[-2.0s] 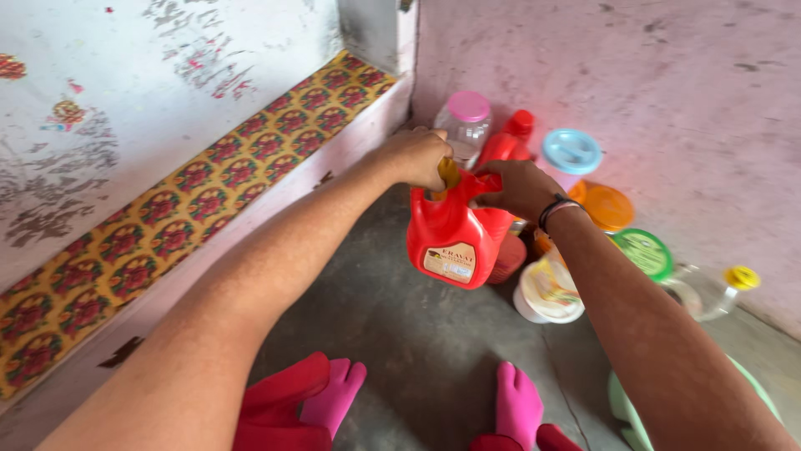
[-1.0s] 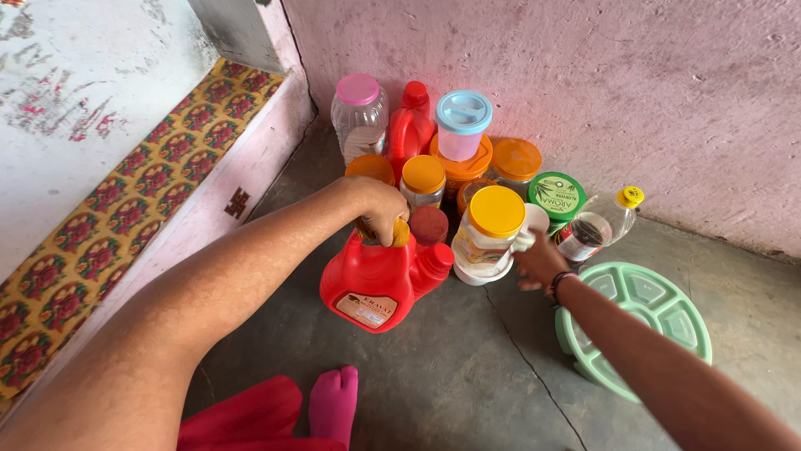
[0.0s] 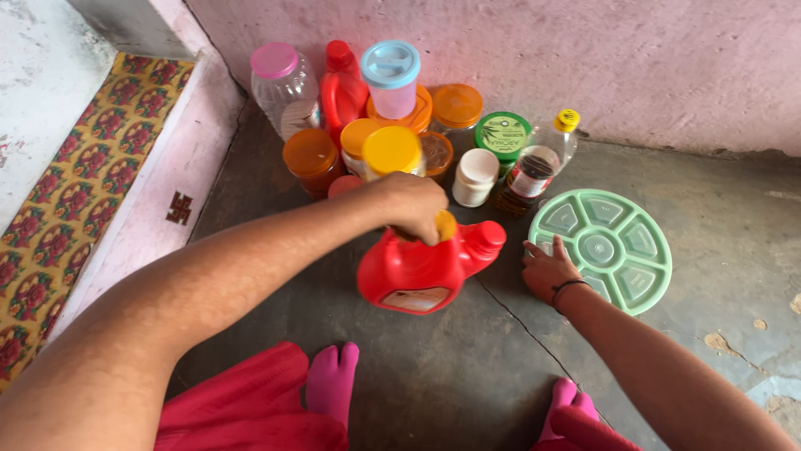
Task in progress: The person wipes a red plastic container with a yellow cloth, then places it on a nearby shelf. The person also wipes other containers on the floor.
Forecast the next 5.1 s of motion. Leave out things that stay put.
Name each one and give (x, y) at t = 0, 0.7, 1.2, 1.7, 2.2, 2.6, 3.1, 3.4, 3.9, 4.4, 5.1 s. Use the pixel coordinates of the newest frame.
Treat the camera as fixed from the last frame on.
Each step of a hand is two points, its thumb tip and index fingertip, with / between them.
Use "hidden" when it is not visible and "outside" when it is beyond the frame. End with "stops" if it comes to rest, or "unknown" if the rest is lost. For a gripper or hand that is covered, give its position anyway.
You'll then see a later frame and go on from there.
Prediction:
red plastic jug with label: (419, 267) (665, 288) (660, 288) (628, 281) (614, 274) (610, 273) (612, 272) (645, 287) (614, 275) (593, 270) (593, 268)
yellow cloth: (441, 227) (623, 262) (648, 216) (642, 238) (636, 242) (638, 242) (644, 242) (667, 241) (621, 216) (595, 222) (618, 282)
round green spice box: (599, 252) (797, 271) stops
left hand: (425, 243)/(419, 227) (609, 276)/(612, 241) (639, 196)/(649, 204) (612, 253)/(611, 234) (572, 351)/(556, 323) (470, 374)/(455, 353) (681, 349)/(686, 331) (654, 235)/(644, 232) (605, 224)/(590, 245) (575, 215)/(565, 236) (572, 238)/(564, 254)
right hand: (535, 280)/(530, 277) (724, 235)/(706, 228) (640, 227)/(655, 175) (641, 245)/(646, 229) (635, 247)/(638, 229) (636, 247)/(637, 230) (640, 248)/(641, 231) (660, 250)/(662, 226) (633, 215)/(637, 215) (595, 220)/(604, 228) (609, 299)/(631, 266)

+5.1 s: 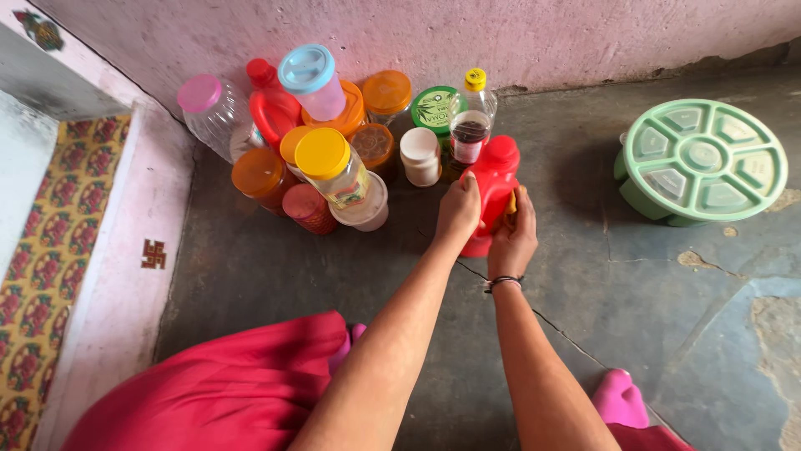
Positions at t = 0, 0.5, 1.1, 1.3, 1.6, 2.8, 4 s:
red plastic jug with label: (488, 198) (464, 198) (422, 201) (421, 203) (425, 200) (423, 204) (419, 202)
yellow cloth: (511, 204) (500, 202) (464, 178) (461, 179) (437, 187) (443, 212) (463, 203)
left hand: (471, 176)/(474, 194) (488, 173)/(471, 135) (430, 182)/(418, 152) (432, 184)/(420, 152) (431, 159)/(409, 149) (420, 168)/(403, 159) (412, 164)/(398, 154)
right hand: (509, 221)/(517, 187) (508, 204)/(522, 180) (462, 178)/(464, 176) (456, 176)/(461, 177) (430, 204)/(433, 188) (438, 226)/(449, 204) (463, 206)/(470, 191)

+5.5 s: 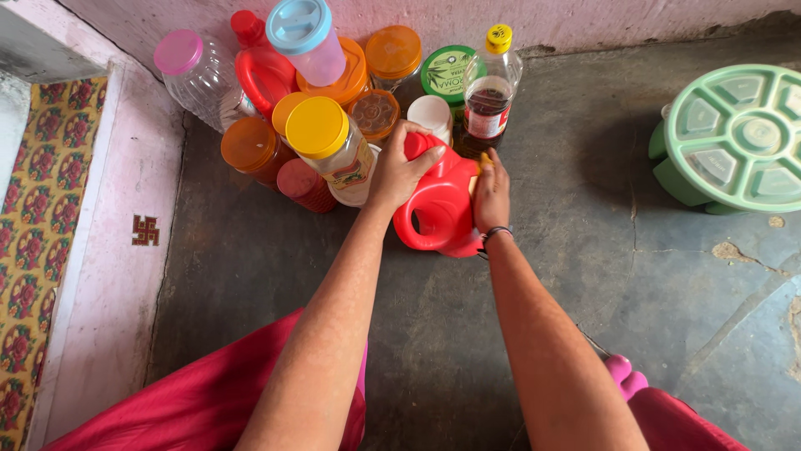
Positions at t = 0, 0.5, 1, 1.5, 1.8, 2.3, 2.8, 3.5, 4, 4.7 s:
red plastic jug with label: (441, 200) (464, 197) (473, 191) (485, 218) (487, 221) (487, 205) (481, 215) stops
yellow cloth: (483, 164) (454, 199) (458, 242) (534, 240) (532, 221) (529, 191) (519, 199) (540, 146) (532, 187) (537, 176)
left hand: (443, 148)/(424, 135) (464, 140)/(441, 128) (493, 150)/(469, 133) (488, 182)/(472, 153) (493, 209)/(477, 180) (531, 166)/(509, 150) (534, 179)/(524, 159) (519, 163)/(525, 120) (529, 167)/(523, 147) (530, 163)/(520, 148)
right hand: (491, 164)/(492, 150) (435, 212)/(460, 188) (448, 249)/(458, 222) (514, 236)/(509, 219) (529, 195)/(542, 172) (525, 199)/(542, 178) (522, 201)/(520, 190) (555, 141)/(539, 139) (527, 198)/(542, 185) (535, 180)/(524, 174)

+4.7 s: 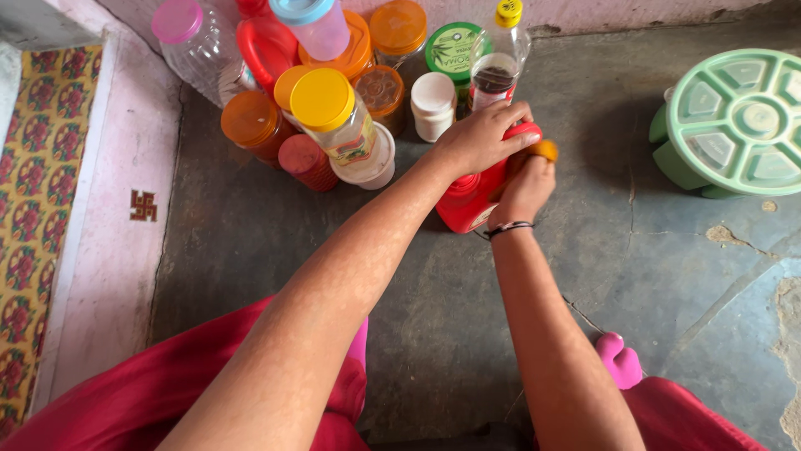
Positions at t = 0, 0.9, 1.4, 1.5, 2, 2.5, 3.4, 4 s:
red plastic jug with label: (478, 188) (347, 180) (347, 180) (347, 180) (347, 180) (347, 180) (506, 198) (525, 188)
yellow cloth: (539, 152) (106, 164) (93, 228) (94, 224) (131, 167) (343, 29) (585, 131) (569, 122)
left hand: (534, 137)/(524, 122) (59, 169)/(76, 133) outside outside (17, 180)/(1, 147) outside (529, 174)/(532, 147) (536, 146)/(541, 132)
right hand: (537, 155)/(526, 149) (90, 153)/(102, 137) (82, 213)/(93, 204) (91, 214)/(96, 202) (127, 152)/(133, 143) (345, 25)/(355, 10) (606, 113)/(602, 104) (585, 128)/(582, 111)

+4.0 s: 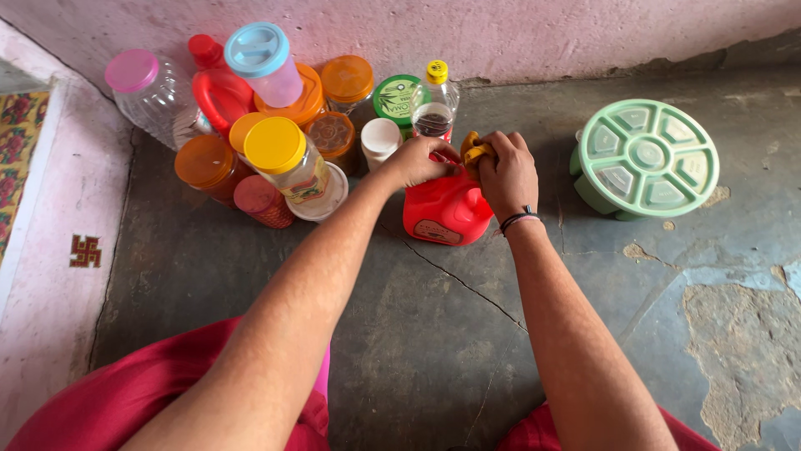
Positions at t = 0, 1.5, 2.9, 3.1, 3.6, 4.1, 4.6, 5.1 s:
red plastic jug with label: (447, 207) (480, 227) (484, 224) (481, 224) (472, 228) (475, 222) (484, 220) (482, 223)
yellow cloth: (474, 152) (489, 164) (497, 190) (496, 188) (492, 161) (521, 192) (544, 219) (540, 225)
left hand: (455, 172)/(459, 160) (482, 157)/(489, 154) (475, 152)/(478, 155) (475, 149)/(479, 154) (471, 150)/(476, 154) (474, 154)/(475, 160) (473, 154)/(477, 164) (472, 156)/(478, 168)
right hand: (487, 156)/(483, 143) (488, 176)/(502, 165) (480, 198)/(475, 176) (478, 194)/(471, 179) (488, 176)/(484, 160) (529, 188)/(529, 188) (555, 223)/(552, 208) (550, 226)/(546, 211)

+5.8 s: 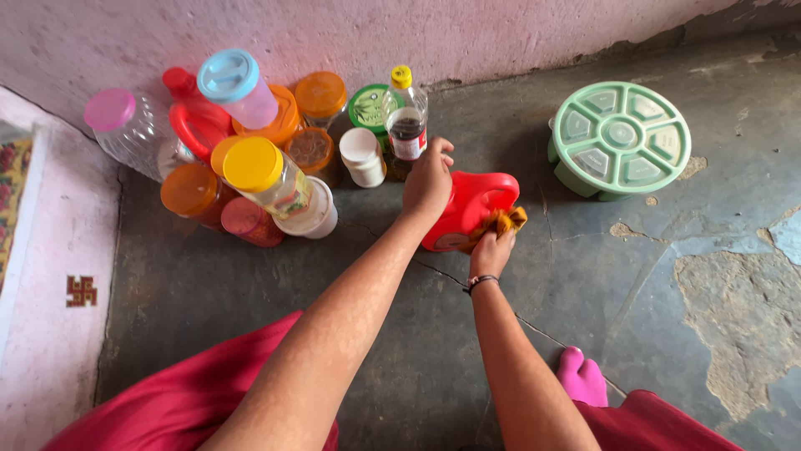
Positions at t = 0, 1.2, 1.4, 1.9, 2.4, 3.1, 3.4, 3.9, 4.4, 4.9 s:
red plastic jug with label: (466, 210) (446, 197) (461, 189) (477, 186) (475, 177) (466, 181) (466, 179) (454, 206) (451, 209) (416, 210)
yellow cloth: (502, 222) (480, 234) (508, 222) (487, 209) (463, 233) (450, 233) (455, 228) (506, 201) (486, 197) (449, 181)
left hand: (443, 162)/(449, 146) (474, 174)/(479, 166) (466, 197)/(480, 201) (493, 176)/(484, 125) (487, 176)/(485, 124) (478, 171)/(471, 120) (477, 170)/(470, 120) (479, 182)/(478, 142) (485, 171)/(474, 155) (439, 155)/(430, 147)
right hand: (495, 226)/(507, 210) (495, 244)/(493, 225) (524, 227)/(524, 209) (470, 202)/(478, 202) (451, 196)/(483, 181) (460, 190)/(483, 179) (473, 204)/(486, 192) (541, 190)/(539, 185) (487, 202)/(489, 187) (447, 195)/(453, 176)

